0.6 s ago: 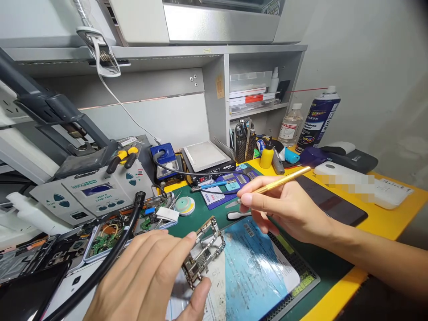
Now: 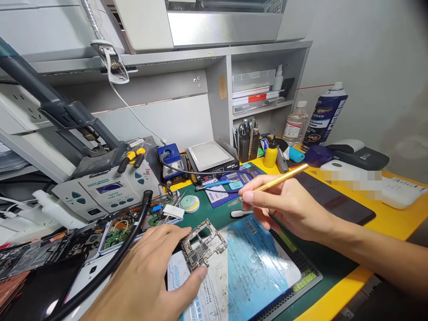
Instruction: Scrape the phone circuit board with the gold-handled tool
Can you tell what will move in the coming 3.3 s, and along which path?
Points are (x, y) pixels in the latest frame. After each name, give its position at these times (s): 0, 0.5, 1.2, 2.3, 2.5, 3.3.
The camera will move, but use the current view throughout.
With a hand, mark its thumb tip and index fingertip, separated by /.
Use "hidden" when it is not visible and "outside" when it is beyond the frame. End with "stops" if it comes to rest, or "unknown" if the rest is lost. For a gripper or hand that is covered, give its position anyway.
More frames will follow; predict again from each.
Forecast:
left hand: (197, 264)/(192, 230) (198, 265)/(195, 228) (204, 299)/(228, 273) (202, 317)/(228, 285) (199, 318)/(227, 287) (199, 309)/(215, 277)

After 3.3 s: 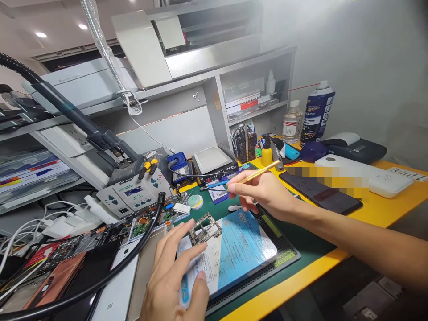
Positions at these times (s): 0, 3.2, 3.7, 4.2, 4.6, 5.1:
gold-handled scraping tool: (249, 177) hidden (206, 201) (226, 199) (234, 183) (233, 179)
left hand: (195, 269)/(206, 249) outside unknown

